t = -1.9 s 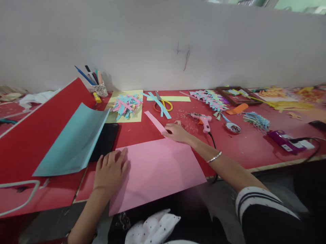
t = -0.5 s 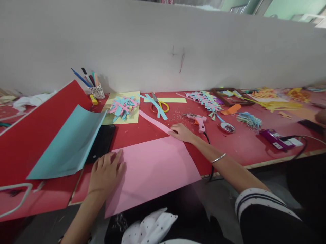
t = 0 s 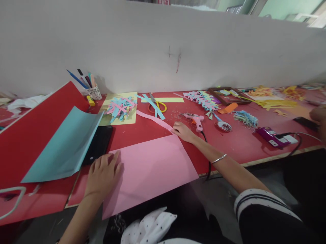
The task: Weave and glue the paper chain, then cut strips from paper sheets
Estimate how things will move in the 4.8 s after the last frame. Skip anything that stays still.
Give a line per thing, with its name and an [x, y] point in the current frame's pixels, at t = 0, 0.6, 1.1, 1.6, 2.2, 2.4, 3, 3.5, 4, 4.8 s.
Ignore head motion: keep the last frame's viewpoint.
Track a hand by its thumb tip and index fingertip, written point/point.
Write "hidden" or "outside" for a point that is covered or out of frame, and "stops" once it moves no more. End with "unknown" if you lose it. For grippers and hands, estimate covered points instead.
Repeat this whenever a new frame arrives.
pink paper strip: [157, 121] [158, 120] [179, 108] [152, 76] [154, 102] [154, 103] [151, 105] stops
pink paper sheet: [149, 169] [149, 169] [149, 169] [149, 169] [149, 169] [149, 169] [155, 172] [147, 156] [153, 137] [151, 146]
left hand: [118, 162]/[117, 152] [118, 162]/[117, 152] [117, 161]/[118, 153] [117, 162]/[118, 153] [117, 162]/[118, 153] [117, 162]/[118, 153] [133, 161]/[133, 150] [178, 182]/[169, 159] [153, 171]/[159, 160] [138, 170]/[141, 168]
right hand: [170, 129]/[175, 135] [176, 128]/[176, 131] [194, 116]/[190, 122] [155, 74]/[150, 69] [161, 113]/[159, 108] [160, 116]/[158, 110] [161, 148]/[159, 148] [172, 149]/[171, 149] [161, 161]/[160, 152] [152, 167]/[153, 170]

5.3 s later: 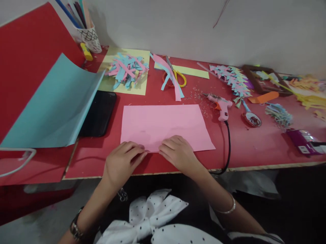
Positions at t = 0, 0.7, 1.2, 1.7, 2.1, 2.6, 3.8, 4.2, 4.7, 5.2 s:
pink paper sheet: [164, 127] [164, 126] [163, 127] [163, 127] [162, 126] [162, 127] [161, 128] [161, 127] [162, 127] [154, 124]
left hand: [145, 150]/[144, 153] [144, 148]/[138, 153] [135, 149]/[130, 153] [126, 151]/[137, 145] [159, 167]/[157, 151] [161, 168]/[160, 151] [159, 168]/[160, 150] [159, 169]/[160, 150] [132, 173]/[132, 153] [169, 152]/[171, 144]
right hand: [159, 150]/[161, 153] [158, 147]/[162, 150] [159, 147]/[162, 151] [158, 147]/[161, 149] [166, 148]/[169, 149] [185, 145]/[188, 149] [203, 141]/[207, 147] [203, 140]/[205, 146] [203, 141]/[206, 146] [180, 147]/[179, 147]

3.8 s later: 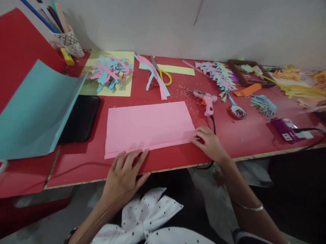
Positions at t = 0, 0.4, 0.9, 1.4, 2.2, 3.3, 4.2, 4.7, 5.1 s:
pink paper sheet: [150, 127] [150, 127] [150, 127] [142, 125] [141, 126] stops
left hand: [146, 168]/[147, 150] [146, 168]/[147, 150] [118, 175]/[118, 155] [156, 151]/[158, 143] [152, 145]/[148, 145] [137, 144]/[131, 149] [140, 148]/[143, 144] [145, 146]/[145, 145] [144, 146]/[142, 147]
right hand: [190, 137]/[194, 142] [191, 136]/[193, 142] [191, 137]/[194, 142] [167, 144]/[167, 145] [167, 142]/[171, 145] [175, 141]/[177, 146] [158, 146]/[160, 146] [153, 145]/[155, 148] [164, 144]/[166, 146]

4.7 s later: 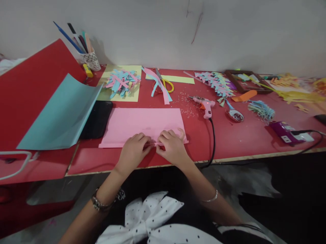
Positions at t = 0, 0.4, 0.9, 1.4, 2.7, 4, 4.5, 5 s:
pink paper sheet: [146, 125] [145, 126] [145, 126] [145, 126] [147, 126] [148, 125] [150, 135] [150, 134]
left hand: [150, 144]/[149, 143] [149, 145]/[146, 145] [148, 144]/[146, 145] [141, 143]/[137, 146] [119, 144]/[120, 144] [156, 138]/[154, 140] [135, 137]/[131, 142] [130, 140]/[131, 132]
right hand: [157, 143]/[158, 146] [166, 142]/[168, 144] [176, 143]/[177, 145] [186, 142]/[188, 145] [168, 143]/[169, 141] [160, 138]/[160, 140] [172, 135]/[170, 138] [174, 139]/[170, 142]

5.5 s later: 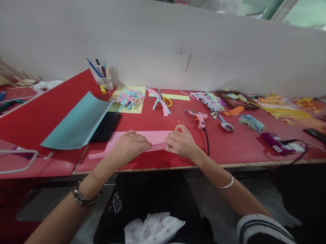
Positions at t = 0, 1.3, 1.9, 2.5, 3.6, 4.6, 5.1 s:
left hand: [151, 143]/[148, 148] [113, 128]/[110, 138] [151, 153]/[155, 151] [136, 150]/[134, 155] [145, 173]/[149, 153] [120, 179]/[125, 158] [130, 163]/[132, 159]
right hand: [167, 139]/[167, 144] [183, 135]/[182, 141] [164, 152]/[165, 154] [173, 148]/[176, 151] [186, 145]/[183, 141] [181, 159]/[179, 145] [152, 155]/[151, 155]

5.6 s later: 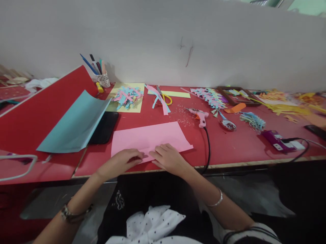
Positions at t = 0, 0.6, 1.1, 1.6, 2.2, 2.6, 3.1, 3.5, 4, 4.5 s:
pink paper sheet: [149, 140] [147, 143] [149, 143] [152, 146] [153, 141] [152, 143] [146, 133] [152, 145] [150, 140] [151, 138]
left hand: [142, 158]/[142, 162] [137, 147]/[133, 152] [135, 144]/[133, 148] [147, 141]/[140, 147] [143, 135]/[137, 142] [138, 125]/[132, 135] [116, 131]/[120, 123] [145, 156]/[148, 154] [145, 157]/[148, 154] [136, 156]/[141, 157]
right hand: [152, 161]/[150, 156] [159, 145]/[165, 146] [188, 129]/[184, 132] [169, 137]/[169, 144] [172, 135]/[171, 137] [165, 131]/[168, 137] [180, 128]/[175, 134] [169, 154]/[167, 153] [162, 155]/[163, 155] [156, 154]/[155, 158]

